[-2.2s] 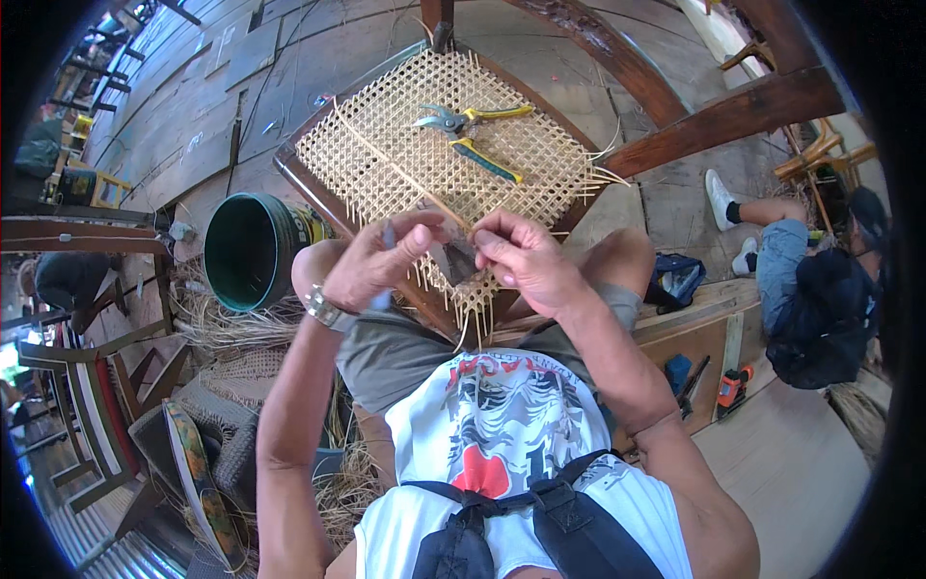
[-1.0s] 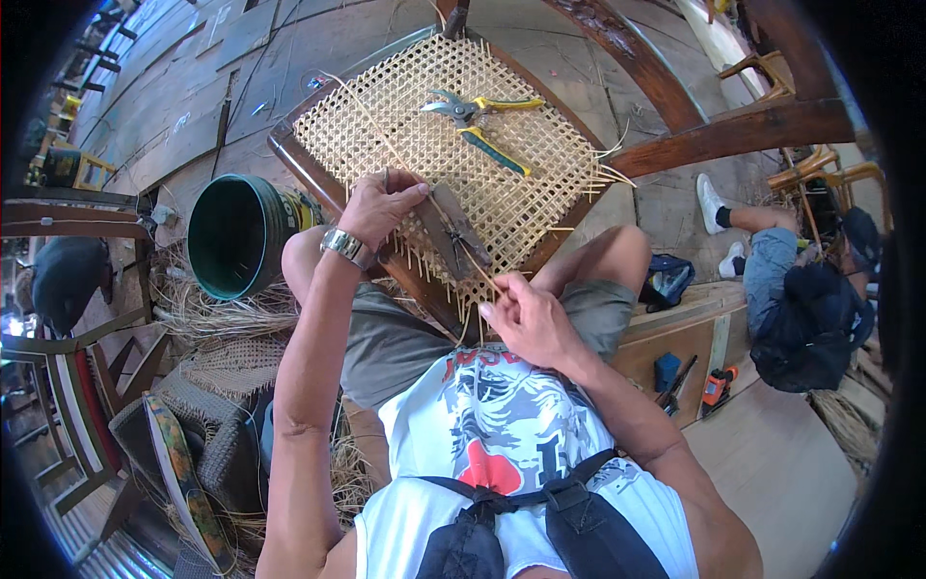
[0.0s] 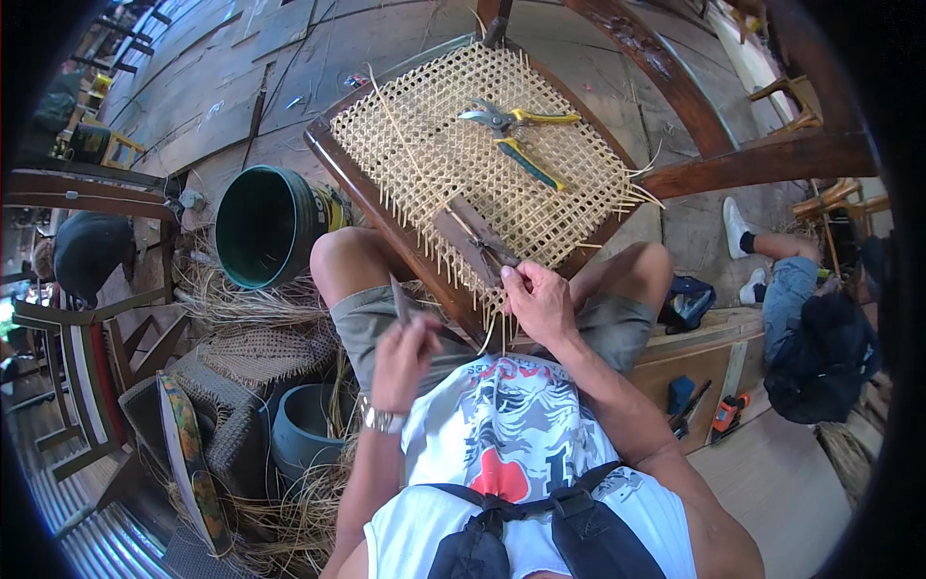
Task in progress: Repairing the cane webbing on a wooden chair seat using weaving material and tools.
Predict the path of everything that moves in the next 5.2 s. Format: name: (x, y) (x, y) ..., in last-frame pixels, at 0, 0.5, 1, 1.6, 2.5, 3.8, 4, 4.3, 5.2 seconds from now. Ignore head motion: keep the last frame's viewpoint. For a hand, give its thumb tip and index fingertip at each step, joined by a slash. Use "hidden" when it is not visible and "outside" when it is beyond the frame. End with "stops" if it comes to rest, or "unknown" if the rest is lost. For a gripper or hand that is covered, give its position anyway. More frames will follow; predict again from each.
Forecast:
long thin cane strip: (451, 214) (452, 209) (456, 218) (460, 224) (467, 231) (467, 215) stops
small steel knife: (401, 304) (361, 114) (232, 70) (404, 157) (412, 166) (404, 163) (397, 183) (461, 235) (460, 231)
left hand: (418, 315)/(435, 321) (394, 121)/(394, 124) (283, 68)/(239, 69) (427, 178)/(429, 179) (430, 188)/(427, 186) (439, 182)/(434, 181) (408, 179)/(403, 185) (441, 236)/(430, 240) (451, 233)/(440, 242)
right hand: (505, 271)/(513, 288) (509, 268)/(519, 287) (506, 271)/(513, 286) (503, 268)/(513, 284) (518, 278)/(520, 274) (503, 272)/(510, 277) (499, 272)/(506, 279) (502, 272)/(507, 282) (505, 261)/(510, 270)

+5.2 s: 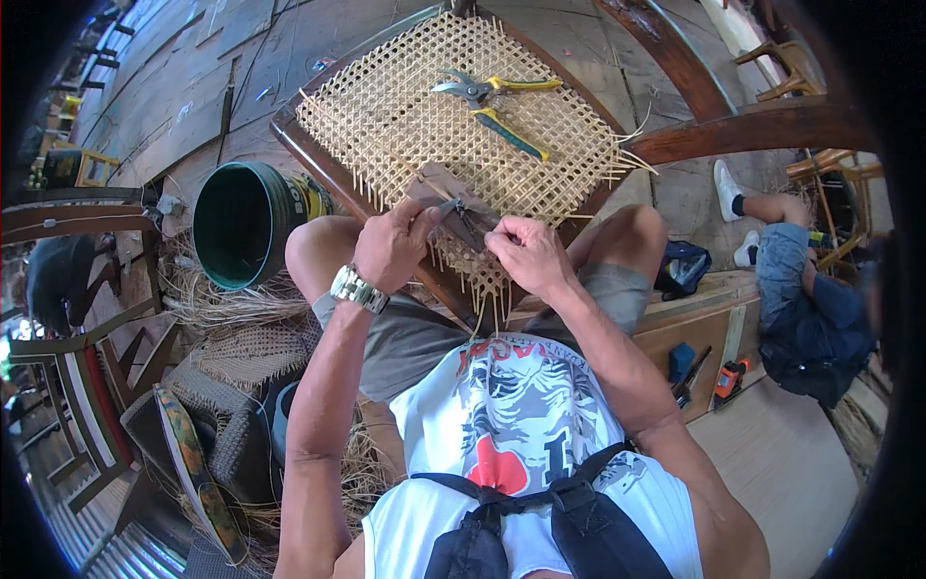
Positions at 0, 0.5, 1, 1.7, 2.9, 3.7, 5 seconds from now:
long thin cane strip: (441, 193) (467, 215) (537, 295) (485, 238) (507, 252) (478, 235) (529, 269)
left hand: (432, 213)/(421, 223) (430, 214)/(425, 205) (425, 212)/(424, 205) (436, 222)/(440, 210) stops
right hand: (491, 238)/(497, 246) (487, 235)/(498, 250) (617, 365)/(618, 363) (483, 251)/(500, 222) (556, 297)/(554, 296) (488, 250)/(508, 238) (563, 300)/(571, 307)

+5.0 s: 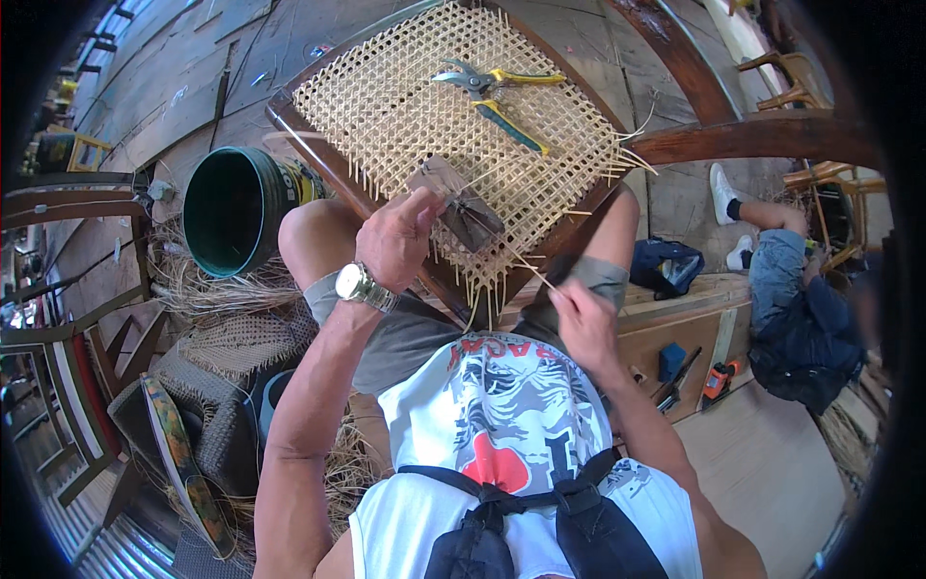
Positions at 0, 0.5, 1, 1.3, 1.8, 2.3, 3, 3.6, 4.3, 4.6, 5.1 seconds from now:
long thin cane strip: (524, 263) (542, 290) (512, 264) (530, 299) (509, 263) (517, 264) (512, 256) (500, 260) (524, 277) (520, 268) (578, 309)
small steel knife: (443, 203) (464, 212) (465, 214) (471, 218) (470, 217) (480, 221) (489, 223) (469, 231) (483, 244) (477, 236) (381, 197)
wooden block with sizing blades: (456, 203) (456, 203) (456, 203) (456, 203) (456, 203) (505, 230) (518, 231) (498, 241) (527, 261) (522, 248) (449, 205)
left hand: (430, 208)/(436, 204) (448, 218)/(454, 212) (448, 218)/(453, 211) (455, 224)/(461, 217) (455, 222)/(461, 217) (465, 226)/(470, 220) (485, 219)/(506, 198) (458, 243)/(483, 209) (473, 256)/(492, 228) (463, 245)/(483, 214) (381, 186)/(400, 153)
right hand: (558, 296)/(565, 304) (588, 303)/(585, 284) (548, 306)/(554, 314) (603, 369)/(600, 362) (518, 280)/(513, 290) (530, 293)/(538, 298) (517, 274)/(517, 279) (507, 275)/(506, 273) (528, 295)/(523, 291) (523, 282)/(517, 280) (607, 375)/(592, 371)

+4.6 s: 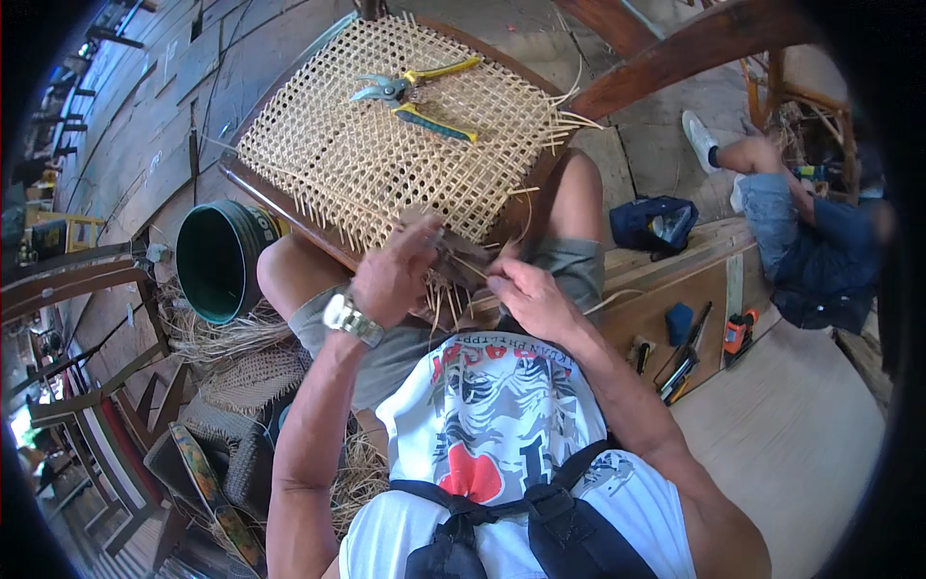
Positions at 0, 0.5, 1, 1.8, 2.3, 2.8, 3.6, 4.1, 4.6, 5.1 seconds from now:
long thin cane strip: (472, 266) (541, 296) (541, 296) (541, 296) (541, 296) (541, 296) (541, 296) (471, 241) (527, 279) (492, 258)
small steel knife: (433, 240) (335, 225) (336, 233) (387, 200) (387, 199) (392, 205) (425, 212) stops
wooden block with sizing blades: (449, 250) (376, 219) (380, 219) (405, 212) (406, 213) (414, 218) (441, 227) stops
black and yellow screwdriver: (641, 356) (641, 356) (648, 363) (564, 228) (541, 226) (500, 253) (493, 237) stops
left hand: (421, 253)/(434, 218) (332, 214)/(343, 178) (339, 223)/(351, 182) (386, 214)/(392, 181) (388, 213)/(394, 182) (395, 218)/(404, 185) (427, 224)/(432, 188) (425, 226)/(430, 187) (420, 221)/(429, 186) (418, 222)/(427, 187)
right hand: (490, 277)/(486, 275) (607, 354)/(592, 352) (641, 372)/(654, 361) (564, 226)/(570, 208) (533, 232)/(541, 212) (485, 262)/(500, 231) (556, 324)/(563, 284) (492, 258)/(501, 266) (555, 317)/(570, 277) (537, 284)/(547, 295)

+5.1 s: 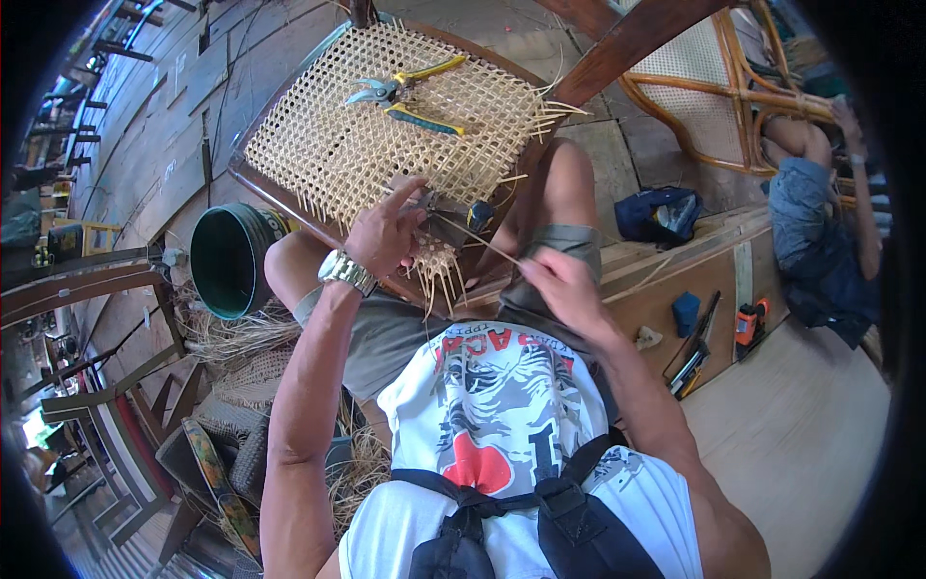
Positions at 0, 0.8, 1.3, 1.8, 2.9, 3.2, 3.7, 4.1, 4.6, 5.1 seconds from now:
long thin cane strip: (492, 248) (637, 247) (644, 209) (646, 233) (587, 214) (518, 263) (490, 257) (434, 246) (420, 223) (411, 208)
small steel knife: (418, 203) (419, 241) (292, 296) (421, 219) (529, 277) (286, 333) (337, 312) (387, 291) (334, 198) (324, 186)
left hand: (417, 213)/(425, 180) (412, 256)/(406, 251) (315, 304)/(295, 278) (417, 225)/(422, 209) (549, 290)/(558, 293) (282, 339)/(286, 346) (42, 260)/(38, 260) (407, 286)/(408, 278) (374, 196)/(382, 195) (359, 182)/(362, 182)
right hand: (536, 271)/(547, 284) (664, 305)/(658, 311) (671, 278)/(663, 284) (670, 306)/(662, 311) (595, 225)/(592, 219) (714, 191)/(718, 190) (633, 272)/(632, 269) (484, 279)/(491, 283) (518, 269)/(524, 271) (508, 264)/(510, 259)

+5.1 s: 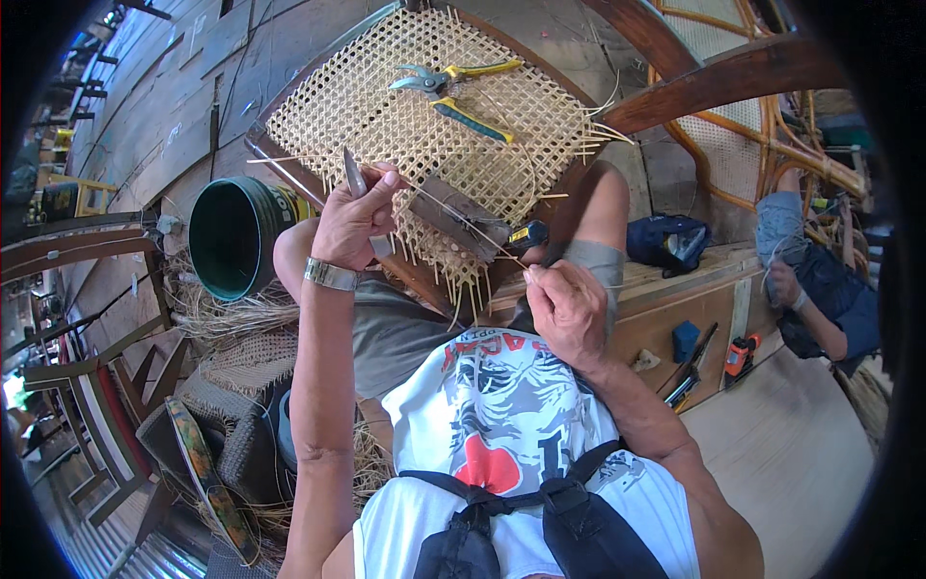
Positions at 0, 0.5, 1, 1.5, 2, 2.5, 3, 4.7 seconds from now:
long thin cane strip: (463, 219) (462, 221) (455, 218) (463, 226) (485, 245) (526, 282) (501, 252) (493, 254)
small steel knife: (353, 174) (370, 180) (406, 235) (452, 225) stops
left hand: (392, 176)/(394, 176) (411, 183)/(409, 189) (404, 242)/(402, 254) (448, 234)/(439, 239) (433, 231)/(392, 204) (446, 239)/(410, 210) stops
right hand: (534, 280)/(537, 276) (524, 279)/(530, 281) (523, 279)/(528, 287) (526, 280)/(529, 287) (526, 280)/(528, 287) (613, 349)/(618, 360) (541, 288)/(545, 270) (529, 282)/(534, 279)

